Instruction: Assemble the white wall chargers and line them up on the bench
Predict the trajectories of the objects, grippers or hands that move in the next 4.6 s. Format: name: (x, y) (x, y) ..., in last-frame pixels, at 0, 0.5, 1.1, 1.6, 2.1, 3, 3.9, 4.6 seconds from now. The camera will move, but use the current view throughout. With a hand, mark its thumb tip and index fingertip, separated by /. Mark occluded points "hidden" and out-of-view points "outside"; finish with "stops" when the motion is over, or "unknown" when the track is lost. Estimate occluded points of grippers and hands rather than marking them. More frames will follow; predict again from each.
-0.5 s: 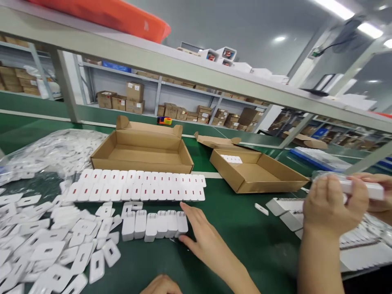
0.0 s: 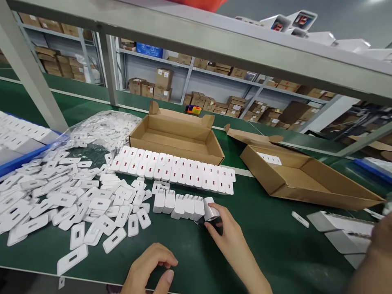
white wall charger: (210, 209) (168, 277) (113, 264) outside outside outside outside outside
white slotted charger cover: (144, 218) (144, 218) (167, 244) (167, 279) outside outside outside outside

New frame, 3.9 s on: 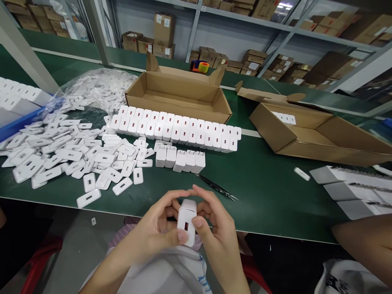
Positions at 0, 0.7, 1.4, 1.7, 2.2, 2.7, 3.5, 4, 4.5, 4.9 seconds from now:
white wall charger: (187, 219) (191, 223) (179, 205) (180, 202) (185, 207) (186, 213) (186, 210) (187, 214) (181, 210) (188, 225)
black tweezers: (217, 188) (217, 188) (213, 189) (234, 193) (288, 212) (246, 249) (251, 253) (226, 255) (216, 214) (211, 194)
white slotted charger cover: (186, 226) (194, 221) (179, 204) (181, 201) (185, 206) (187, 211) (187, 206) (188, 211) (181, 208) (190, 233)
left hand: (191, 228)/(191, 196) (190, 218)/(197, 198) (177, 199)/(183, 199) (179, 195)/(184, 199) (182, 200)/(188, 204) (187, 205)/(190, 208) (187, 204)/(187, 211) (189, 207)/(189, 213) (180, 205)/(185, 205) (194, 237)/(197, 219)
right hand: (192, 217)/(188, 193) (196, 229)/(191, 215) (223, 195)/(216, 189) (240, 199)/(234, 196) (269, 218)/(258, 205) (222, 235)/(233, 243) (225, 236)/(230, 238) (214, 246)/(226, 246) unknown

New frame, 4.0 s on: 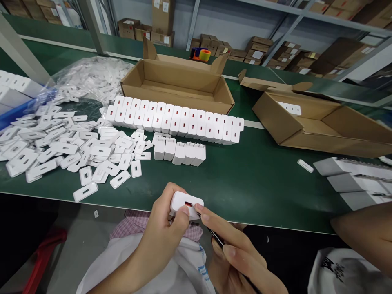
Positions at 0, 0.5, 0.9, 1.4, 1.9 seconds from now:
white wall charger: (186, 207) (180, 203) (187, 219) (192, 218) (184, 212)
black tweezers: (228, 250) (217, 206) (212, 186) stops
white slotted charger cover: (188, 204) (180, 201) (189, 227) (193, 223) (186, 215)
left hand: (188, 199)/(188, 206) (180, 198)/(184, 198) (194, 231)/(197, 212) (190, 213)/(202, 215) (176, 205)/(192, 204)

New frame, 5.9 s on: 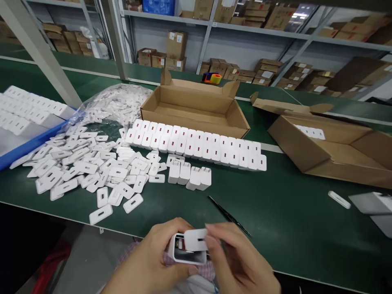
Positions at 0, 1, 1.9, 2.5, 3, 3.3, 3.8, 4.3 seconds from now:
white wall charger: (186, 249) (195, 278) (201, 260) (203, 249) (267, 204) (270, 195) (265, 178) (264, 178)
white slotted charger cover: (197, 239) (203, 267) (198, 262) (199, 248) hidden hidden hidden hidden
left hand: (199, 266)/(195, 245) outside/(200, 270) (192, 249)/(204, 252) (191, 230)/(197, 232) (196, 217)/(208, 219) (200, 218)/(214, 236) (202, 217)/(215, 239) (203, 214)/(215, 238)
right hand: (208, 235)/(202, 230) (215, 272)/(201, 263) (220, 263)/(203, 237) (210, 254)/(201, 249) (270, 216)/(273, 218) (271, 204)/(274, 206) (263, 185)/(268, 189) (263, 185)/(267, 188)

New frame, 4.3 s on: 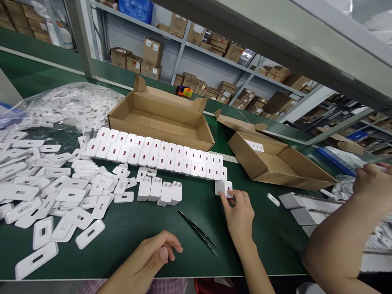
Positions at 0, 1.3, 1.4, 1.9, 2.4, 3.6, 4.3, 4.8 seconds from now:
white wall charger: (223, 189) (193, 191) (188, 189) (179, 185) (177, 179) stops
white wall charger: (144, 189) (144, 189) (144, 189) (137, 189) (135, 186) outside outside outside
white slotted charger cover: (90, 234) (90, 234) (90, 234) (90, 234) (90, 234) (84, 230) (195, 287) (218, 262)
left hand: (170, 234)/(182, 253) (158, 222)/(165, 223) (158, 210)/(163, 200) (147, 199)/(154, 189) (143, 196)/(151, 189) (19, 206)/(23, 183) outside/(164, 262) outside
right hand: (223, 192)/(226, 194) (194, 198)/(196, 200) (189, 195)/(189, 197) (180, 191)/(177, 193) (178, 186)/(176, 187) (90, 266)/(91, 235) (199, 270)/(191, 253) (224, 252)/(216, 236)

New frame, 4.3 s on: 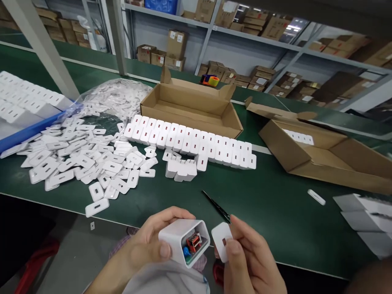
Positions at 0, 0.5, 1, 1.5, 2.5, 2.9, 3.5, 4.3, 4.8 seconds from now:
white wall charger: (184, 242) (226, 290) (205, 253) (203, 255) (198, 241) (200, 252) (198, 233) (192, 225) (220, 178)
white slotted charger cover: (223, 241) (245, 231) (235, 242) (230, 251) (197, 237) (197, 238) (193, 236) (193, 225) hidden
left hand: (175, 256)/(194, 221) outside/(230, 270) (219, 271)/(206, 255) (211, 267)/(204, 259) (201, 250)/(197, 221) (198, 249)/(193, 231) (193, 219)/(197, 226) (188, 209)/(188, 218) (168, 185)/(172, 188)
right hand: (227, 231)/(218, 218) (252, 224)/(244, 211) (217, 241)/(216, 222) (228, 238)/(216, 244) (203, 263)/(192, 229) (189, 265)/(202, 231) (210, 280)/(202, 222) (192, 239)/(181, 227) (225, 187)/(227, 184)

